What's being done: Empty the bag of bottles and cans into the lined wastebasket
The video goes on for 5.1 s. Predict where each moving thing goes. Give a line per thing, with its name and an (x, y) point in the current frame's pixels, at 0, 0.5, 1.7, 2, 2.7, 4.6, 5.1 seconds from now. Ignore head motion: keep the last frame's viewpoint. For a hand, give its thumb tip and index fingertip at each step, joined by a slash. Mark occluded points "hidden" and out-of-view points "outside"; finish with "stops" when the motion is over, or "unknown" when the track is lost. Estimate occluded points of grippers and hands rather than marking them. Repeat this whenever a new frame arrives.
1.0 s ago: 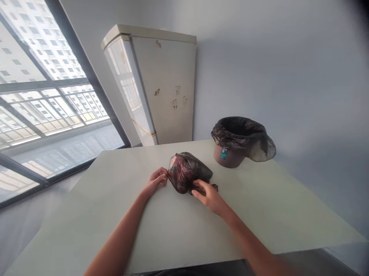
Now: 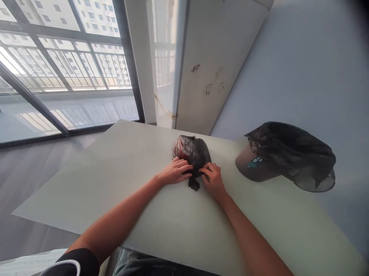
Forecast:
black plastic bag: (193, 156) (195, 156) (198, 154) (194, 154) (191, 159) (198, 166) (198, 167)
clear bottle with teal cap: hidden hidden hidden hidden hidden (206, 170) (219, 175)
left hand: (191, 174)/(192, 169) (185, 165)/(188, 166) (175, 154)/(178, 153) (167, 147)/(170, 146) (167, 145)/(167, 150) (185, 165)/(186, 163) (184, 162)/(183, 163)
right hand: (204, 172)/(198, 171) (216, 169)/(213, 167) (232, 166)/(231, 164) (232, 167)/(235, 167) (200, 174)/(196, 171) (216, 171)/(217, 168) (247, 169)/(246, 174)

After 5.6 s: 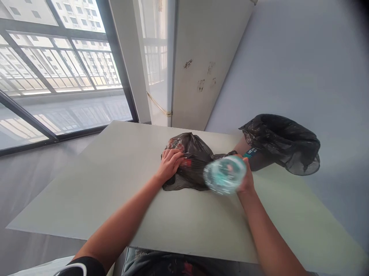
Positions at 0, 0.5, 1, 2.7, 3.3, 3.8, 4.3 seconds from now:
black plastic bag: (192, 163) (196, 167) (199, 163) (195, 165) (202, 163) (200, 163) (194, 165)
clear bottle with teal cap: (226, 175) (205, 158) (147, 130) (138, 132) stops
clear bottle with teal cap: hidden hidden hidden hidden (218, 158) (229, 163) (214, 167)
left hand: (181, 159)/(184, 155) (186, 163)/(186, 153) (153, 141)/(143, 136) (179, 155)/(181, 154) (178, 153)/(178, 154) (176, 153)/(177, 154) (173, 150)/(176, 148)
right hand: (245, 158)/(231, 161) (225, 163)/(225, 159) (223, 176)/(218, 179) (213, 166)/(211, 161) (235, 158)/(233, 155) (253, 155)/(251, 162) unknown

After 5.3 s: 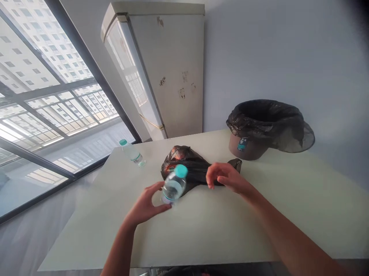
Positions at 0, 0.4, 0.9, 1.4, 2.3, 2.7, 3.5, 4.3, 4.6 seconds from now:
black plastic bag: (191, 169) (190, 172) (188, 171) (190, 170) (199, 167) (199, 168) (204, 161) (203, 166) (202, 168)
clear bottle with teal cap: (174, 186) (108, 186) (113, 186) stops
orange soda can: (178, 170) (178, 170) (178, 170) (183, 170) (195, 171) (203, 172) (199, 174) (158, 157) (157, 157)
left hand: (168, 203)/(168, 185) (126, 189)/(113, 190) (125, 195)/(101, 197) (182, 169)/(179, 161) (175, 163)/(176, 170) (178, 163)/(180, 169) (197, 193)/(194, 169) (163, 162)/(155, 160) (164, 161)/(158, 160)
right hand: (217, 181)/(211, 180) (222, 173)/(227, 176) (209, 168)/(205, 169) (210, 175)/(205, 162) (206, 176)/(205, 176) (204, 179)/(200, 168) (206, 181)/(198, 166) (212, 166)/(209, 151) (210, 166)/(211, 167)

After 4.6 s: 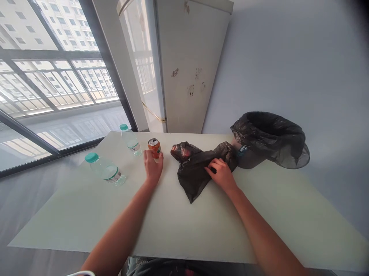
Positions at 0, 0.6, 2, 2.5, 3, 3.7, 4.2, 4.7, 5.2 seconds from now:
black plastic bag: (199, 167) (199, 168) (204, 170) (204, 173) (215, 178) (215, 178) (215, 178) (207, 181) (206, 180)
orange soda can: (181, 152) (181, 152) (208, 167) (199, 168) (189, 168) (207, 159) (195, 171) (160, 166) (159, 164)
left hand: (162, 154)/(157, 152) (178, 166)/(183, 161) (175, 160)/(176, 163) (176, 162)/(175, 153) (186, 180)/(185, 158) (186, 174)/(187, 152) (186, 178)/(184, 161) (162, 170)/(158, 159) (162, 169)/(157, 158)
right hand: (207, 167)/(208, 168) (204, 169)/(200, 162) (213, 162)/(211, 157) unknown

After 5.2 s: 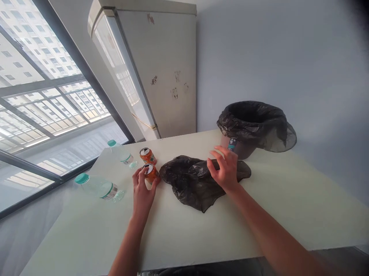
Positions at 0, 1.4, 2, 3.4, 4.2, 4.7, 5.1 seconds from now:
black plastic bag: (199, 181) (201, 193) (201, 194) (201, 202) (203, 179) (194, 184) (196, 195)
left hand: (156, 178)/(150, 168) (188, 182)/(194, 181) (186, 177)/(189, 171) (191, 182)/(194, 183) (188, 182)/(190, 173) (197, 189)/(195, 173) (197, 186)/(192, 193)
right hand: (209, 161)/(208, 155) (197, 170)/(192, 157) (195, 174)/(192, 170) (194, 176)/(190, 177) (229, 151)/(232, 151) (192, 182)/(188, 183) (193, 190)/(190, 191)

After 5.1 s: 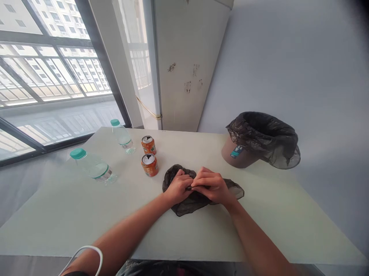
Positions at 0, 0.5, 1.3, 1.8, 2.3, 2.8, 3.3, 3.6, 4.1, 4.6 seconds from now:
black plastic bag: (196, 193) (194, 194) (219, 173) (218, 176) (222, 178) (224, 172) (194, 190) (196, 177) (197, 175) (202, 183)
left hand: (196, 185)/(190, 191) (195, 183)/(192, 190) (191, 183)/(191, 188) (200, 204)/(202, 173) (180, 176)/(199, 168) (193, 203)/(200, 203) unknown
right hand: (194, 188)/(192, 189) (196, 183)/(194, 189) (227, 165)/(219, 177) (236, 157)/(230, 163) (249, 155)/(249, 156) (244, 153)/(243, 155) (201, 176)/(196, 177) (207, 176)/(201, 162) (193, 173)/(188, 172) (208, 160)/(210, 170)

